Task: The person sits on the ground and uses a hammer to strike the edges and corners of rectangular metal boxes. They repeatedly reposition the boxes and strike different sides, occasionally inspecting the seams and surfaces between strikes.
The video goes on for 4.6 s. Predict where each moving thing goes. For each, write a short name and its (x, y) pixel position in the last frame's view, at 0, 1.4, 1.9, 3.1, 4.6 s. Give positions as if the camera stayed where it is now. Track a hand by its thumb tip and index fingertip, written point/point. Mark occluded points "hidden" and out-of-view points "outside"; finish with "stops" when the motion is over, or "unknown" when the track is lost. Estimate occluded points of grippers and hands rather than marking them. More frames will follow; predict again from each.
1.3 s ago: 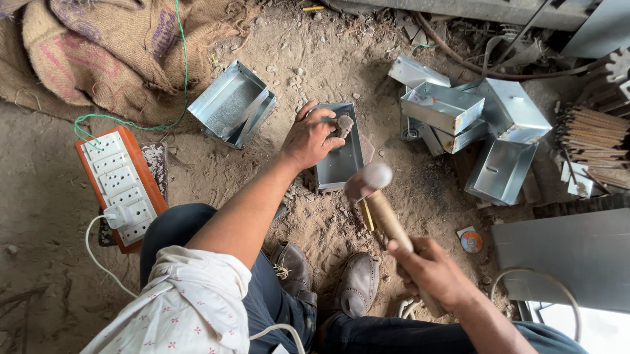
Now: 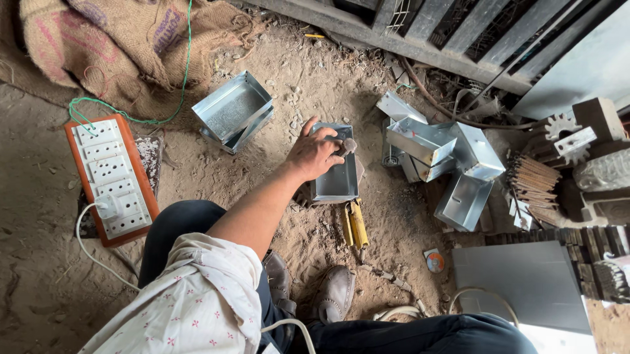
wooden-handled hammer: hidden (555, 209) (564, 215) (570, 239) (507, 150)
steel chisel punch: (345, 148) (327, 121) (340, 124) stops
rectangular galvanized metal box: (334, 167) (335, 150) (335, 150) (336, 154) (337, 162)
left hand: (342, 162)/(339, 154) (331, 135)/(323, 138) (342, 135)/(338, 133) (341, 149)/(331, 141) (341, 147)/(338, 142)
right hand: (450, 218)/(441, 236) (543, 227)/(498, 225) (560, 235)/(506, 230) (587, 252)/(525, 248) (439, 177)/(440, 187)

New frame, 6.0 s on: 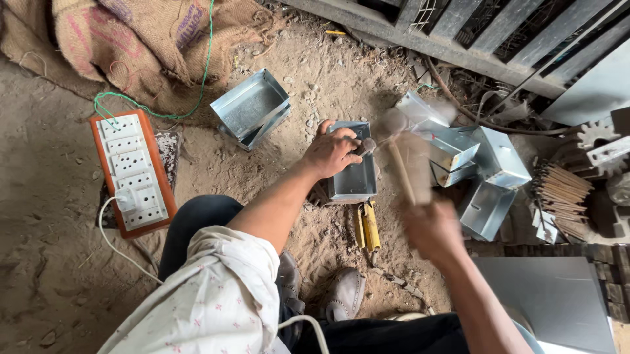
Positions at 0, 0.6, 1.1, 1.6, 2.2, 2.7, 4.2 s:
wooden-handled hammer: (402, 167) (544, 155) (523, 160) (474, 187) (345, 268) (364, 274) (364, 274)
steel chisel punch: (363, 148) (362, 136) (361, 143) (363, 115) (308, 113) (317, 124) (339, 126)
rectangular galvanized metal box: (351, 164) (357, 168) (356, 165) (360, 159) (360, 159) (360, 159) (413, 156)
left hand: (358, 163)/(355, 151) (362, 152)/(358, 145) (359, 159)/(354, 151) (368, 119)/(363, 122) (327, 114)/(318, 115) (331, 130)/(327, 135) (363, 140)/(349, 141)
right hand: (410, 202)/(407, 207) (472, 195)/(480, 206) (458, 189)/(444, 202) (452, 213)/(446, 224) (356, 285)/(361, 280) (380, 181)/(385, 194) (468, 175)/(457, 154)

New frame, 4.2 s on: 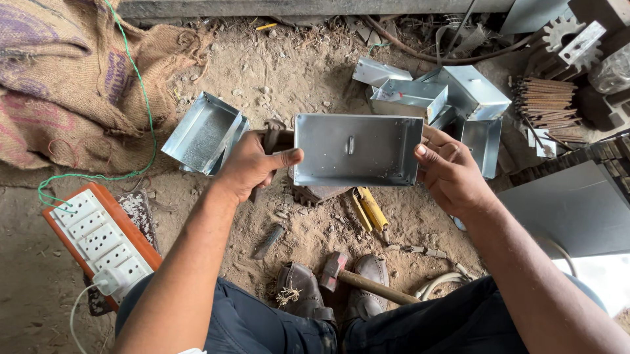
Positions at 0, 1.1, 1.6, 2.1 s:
steel chisel punch: (269, 148) (247, 128) (263, 144) (253, 140)
rectangular galvanized metal box: (357, 149) (351, 169) (358, 151) (365, 152)
left hand: (298, 155)/(290, 155) (271, 133)/(266, 109) (285, 176)/(290, 110) (297, 189)/(294, 105)
right hand: (421, 147)/(406, 126) (376, 203)/(391, 130) (417, 188)/(430, 112) (419, 214)/(460, 112)

